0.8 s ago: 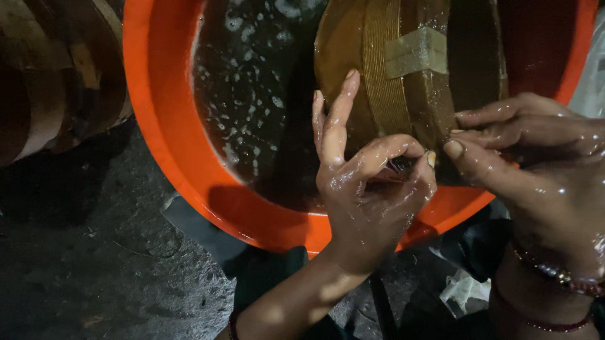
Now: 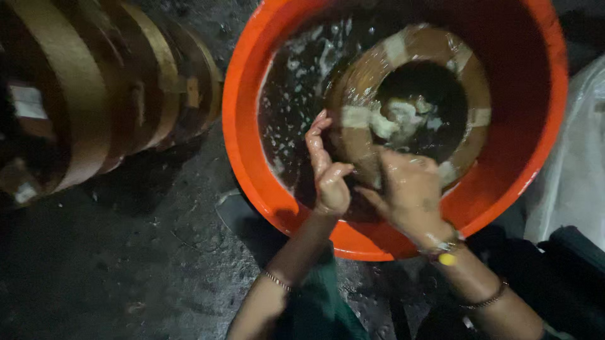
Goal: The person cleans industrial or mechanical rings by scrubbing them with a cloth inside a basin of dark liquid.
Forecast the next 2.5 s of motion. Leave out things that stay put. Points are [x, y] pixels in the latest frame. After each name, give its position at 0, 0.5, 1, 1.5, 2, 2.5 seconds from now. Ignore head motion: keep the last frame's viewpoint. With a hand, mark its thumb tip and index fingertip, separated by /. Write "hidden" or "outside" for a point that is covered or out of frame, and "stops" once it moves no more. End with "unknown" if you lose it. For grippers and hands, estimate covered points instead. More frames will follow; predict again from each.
brown taped wound ring: [411, 106] [399, 127] [387, 110] [377, 136] [396, 117] [307, 120]
wet beige scrubbing cloth: [401, 117] [392, 115] [405, 133] [433, 182] [603, 192] [352, 109]
left hand: [348, 167]/[330, 121] [358, 161]/[315, 122] [365, 178]/[367, 151] [416, 185]/[404, 156] [330, 139]/[349, 122] [250, 173]/[273, 143]
right hand: [361, 192]/[376, 149] [378, 143]/[361, 114] [433, 158]/[432, 142] [480, 203]/[498, 178] outside [395, 108]/[390, 96]

